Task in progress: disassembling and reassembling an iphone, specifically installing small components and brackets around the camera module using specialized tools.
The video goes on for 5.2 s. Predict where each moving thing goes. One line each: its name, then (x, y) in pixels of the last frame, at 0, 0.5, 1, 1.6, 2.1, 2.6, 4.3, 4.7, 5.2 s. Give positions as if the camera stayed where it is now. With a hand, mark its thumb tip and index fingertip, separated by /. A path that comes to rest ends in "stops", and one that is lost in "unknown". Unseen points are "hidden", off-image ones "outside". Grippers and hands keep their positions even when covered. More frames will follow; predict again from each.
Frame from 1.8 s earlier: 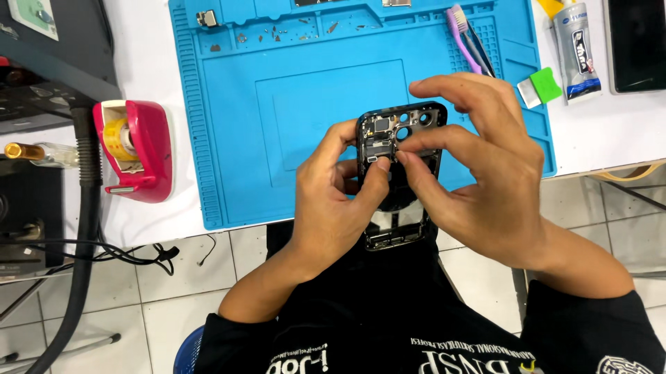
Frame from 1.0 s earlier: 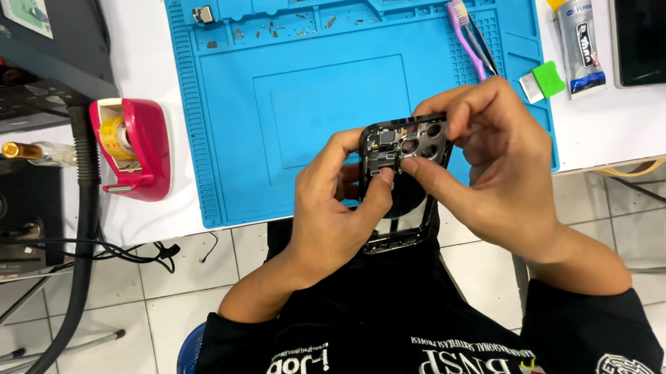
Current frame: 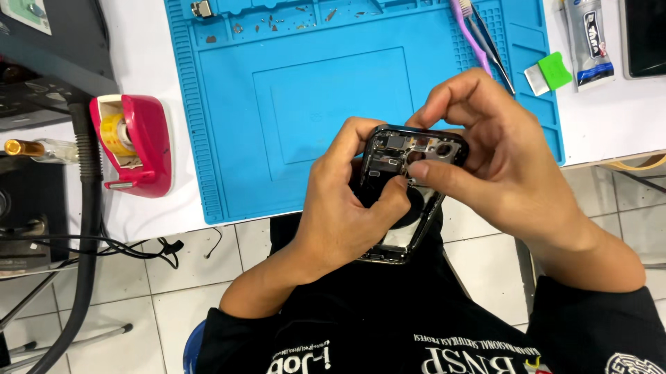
open iPhone rear housing: (406, 193) (402, 199) (406, 205) (400, 199) (405, 201) (408, 198) (363, 172) stops
left hand: (402, 176)/(395, 151) (397, 181)/(393, 155) (400, 196)/(395, 165) (399, 177)/(390, 156) (400, 183)/(399, 151) (401, 179)/(402, 157) (363, 139)/(359, 131) stops
right hand: (411, 167)/(431, 120) (430, 165)/(419, 170) (438, 180)/(411, 188) (442, 172)/(406, 176) (453, 179)/(410, 179) (460, 168)/(414, 176) outside outside outside

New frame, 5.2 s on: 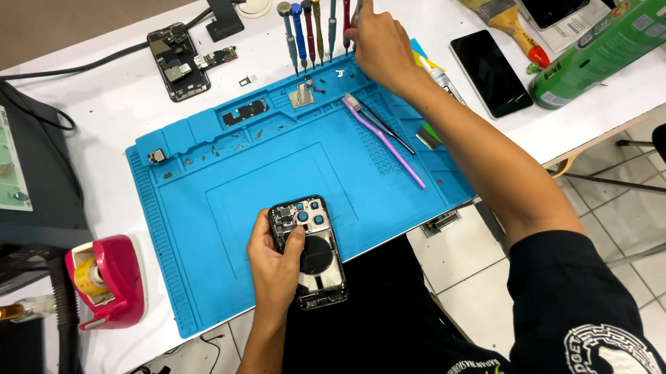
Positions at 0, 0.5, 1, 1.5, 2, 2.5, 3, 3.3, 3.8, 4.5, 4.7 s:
open iPhone rear housing: (309, 252) (308, 252) (307, 251) (305, 252) (306, 253) (305, 238) (305, 232) (304, 231) (306, 231) stops
silver screwdriver with blue cap: (356, 16) (366, 22) (367, 42) (359, 47) (360, 49) (377, 87) (371, 195) (371, 213) (377, 216) (377, 223) (374, 238)
left hand: (298, 226)/(296, 220) (299, 228)/(294, 222) (297, 228)/(294, 220) (297, 229)/(293, 223) (297, 229)/(294, 224) (295, 215)/(290, 212) (297, 212)/(291, 205) (297, 215)/(288, 209) (301, 216)/(290, 210) stops
right hand: (349, 35)/(357, 12) (371, 10)/(365, 28) (361, 33)/(355, 36) (343, 57)/(343, 56) (345, 56)/(345, 56) (358, 98)/(352, 96) (342, 204)/(343, 191) (340, 221)/(340, 205) (346, 223)/(345, 207) (346, 229)/(344, 212) (344, 238)/(338, 228)

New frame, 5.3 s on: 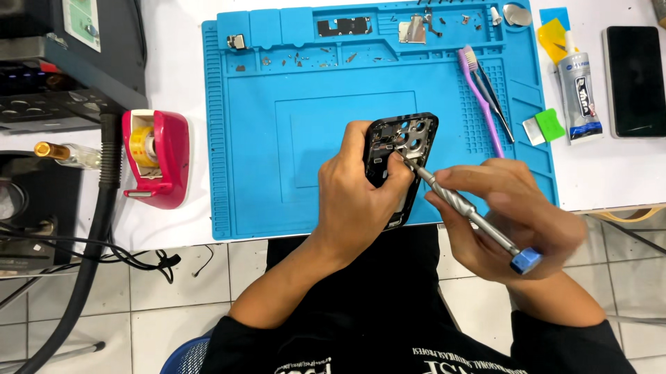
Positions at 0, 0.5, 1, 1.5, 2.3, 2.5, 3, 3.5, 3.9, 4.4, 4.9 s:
open iPhone rear housing: (395, 172) (392, 171) (390, 169) (389, 167) (390, 168) (388, 168) (389, 171) (391, 172) (389, 172) (393, 175) (396, 186)
silver screwdriver with blue cap: (468, 211) (457, 203) (457, 203) (458, 207) (458, 206) (460, 208) (458, 215) (457, 215) (455, 214) (459, 212) (469, 213)
left hand: (394, 157)/(384, 142) (390, 154)/(380, 141) (388, 154)/(378, 139) (387, 154)/(375, 138) (387, 155)/(376, 140) (387, 156)/(375, 140) (388, 158)/(376, 142) (389, 158)/(378, 145) (389, 160)/(377, 144) (393, 169)/(379, 141) (397, 178)/(390, 146)
right hand: (433, 197)/(481, 193) (432, 199)/(490, 211) (444, 208)/(477, 207) (424, 224)/(483, 210) (439, 217)/(476, 210) (431, 224)/(470, 198) (428, 227)/(468, 206) (433, 220)/(468, 208) (436, 216)/(469, 211) (444, 217)/(473, 213) (455, 219)/(483, 215)

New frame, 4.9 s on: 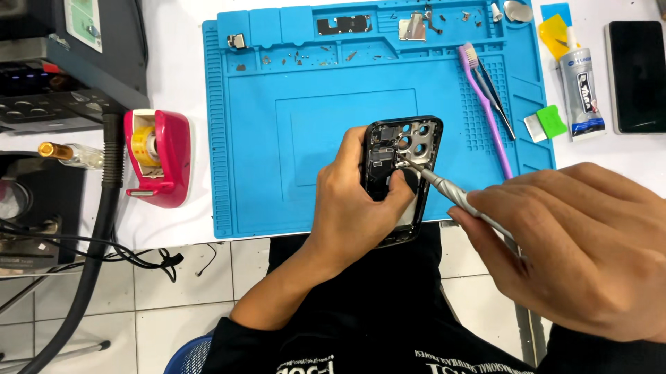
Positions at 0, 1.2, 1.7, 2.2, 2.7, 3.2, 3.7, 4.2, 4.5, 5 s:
open iPhone rear housing: (396, 182) (386, 189) (399, 193) (412, 196) (421, 197) (421, 191) (380, 182) stops
silver screwdriver with blue cap: (468, 206) (542, 108) (459, 153) (444, 134) stops
left hand: (398, 174)/(390, 142) (387, 162)/(386, 126) (397, 174)/(392, 133) (408, 186)/(402, 141) (414, 194)/(423, 148) (425, 181)/(416, 138) (384, 158)/(380, 129) (384, 160)/(379, 139) stops
right hand: (455, 213)/(483, 209) (538, 134)/(564, 130) (455, 152)/(457, 140) (473, 169)/(481, 125) (423, 184)/(444, 157) (421, 170)/(440, 139) (459, 113)/(454, 98) (507, 10)/(508, 7) (486, 16)/(483, 12) (482, 16)/(479, 12)

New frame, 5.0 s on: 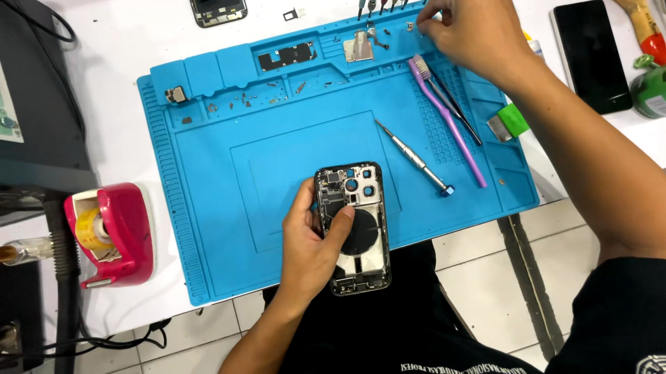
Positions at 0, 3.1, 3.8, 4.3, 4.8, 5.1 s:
open iPhone rear housing: (354, 229) (286, 230) (285, 230) (286, 228) (287, 233) (281, 224)
left hand: (353, 206)/(344, 182) (273, 208)/(269, 178) (273, 209)/(270, 180) (273, 204)/(270, 176) (278, 208)/(274, 182) (254, 196)/(266, 171)
right hand: (426, 26)/(423, 22) outside (198, 2)/(203, 2) unknown

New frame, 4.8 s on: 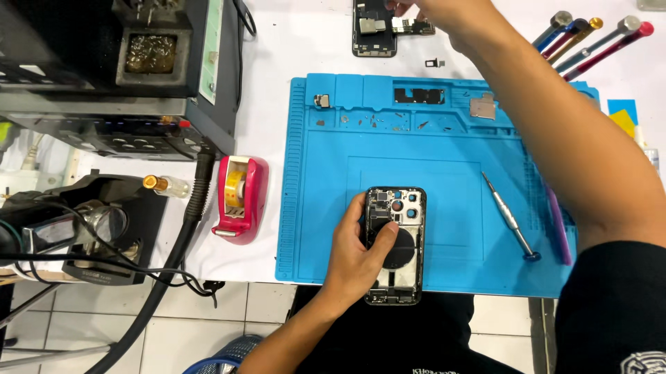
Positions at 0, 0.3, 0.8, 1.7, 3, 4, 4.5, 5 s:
open iPhone rear housing: (394, 246) (397, 237) (434, 233) (448, 235) (440, 244) (447, 228) stops
small metal bracket: hidden (448, 86) (474, 194) (470, 205) (458, 218) (443, 214) hidden hidden
left hand: (396, 222)/(392, 199) (386, 206)/(394, 188) (437, 208)/(434, 187) (468, 215)/(467, 202) (456, 222)/(454, 224) (435, 208)/(438, 213) (439, 210)/(443, 214) (436, 206)/(451, 204)

